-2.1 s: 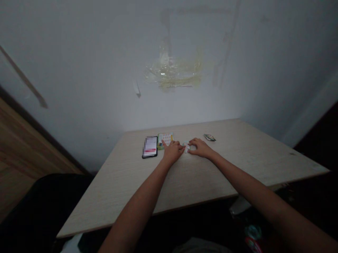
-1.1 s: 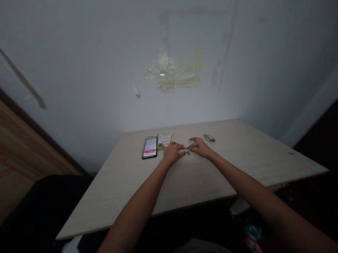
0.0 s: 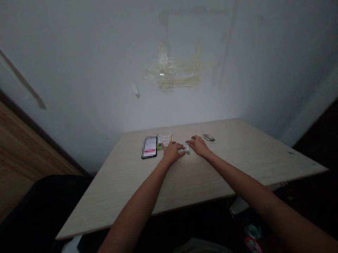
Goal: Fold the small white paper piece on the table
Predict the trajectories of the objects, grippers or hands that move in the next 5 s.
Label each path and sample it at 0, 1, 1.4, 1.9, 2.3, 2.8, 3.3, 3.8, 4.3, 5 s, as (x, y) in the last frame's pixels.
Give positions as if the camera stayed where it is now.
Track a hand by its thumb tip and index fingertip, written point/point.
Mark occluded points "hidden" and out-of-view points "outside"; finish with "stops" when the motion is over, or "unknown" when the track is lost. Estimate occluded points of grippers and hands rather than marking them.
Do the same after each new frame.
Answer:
right hand: (188, 144)/(186, 142) (187, 148)/(187, 146) (187, 150)/(187, 146) (188, 154)/(186, 145) (189, 148)/(187, 148) (189, 147)/(188, 147) (189, 144)/(187, 143) (188, 144)/(186, 141) (188, 145)/(186, 141) (187, 146)/(187, 144)

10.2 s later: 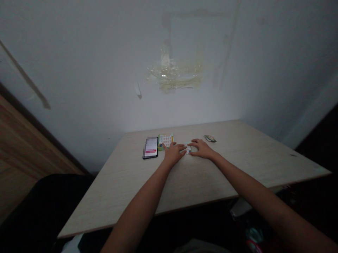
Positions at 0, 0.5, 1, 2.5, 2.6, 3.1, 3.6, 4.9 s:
right hand: (190, 154)/(188, 145) (191, 149)/(190, 149) (190, 146)/(189, 145) (188, 148)/(188, 143) (188, 148)/(188, 143) (189, 152)/(188, 144) (189, 154)/(188, 145) (190, 147)/(189, 146)

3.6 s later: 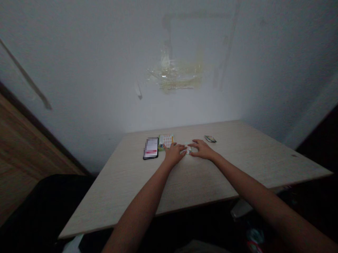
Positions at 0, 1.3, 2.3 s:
right hand: (190, 154)/(188, 145) (191, 147)/(190, 146) (190, 147)/(188, 142)

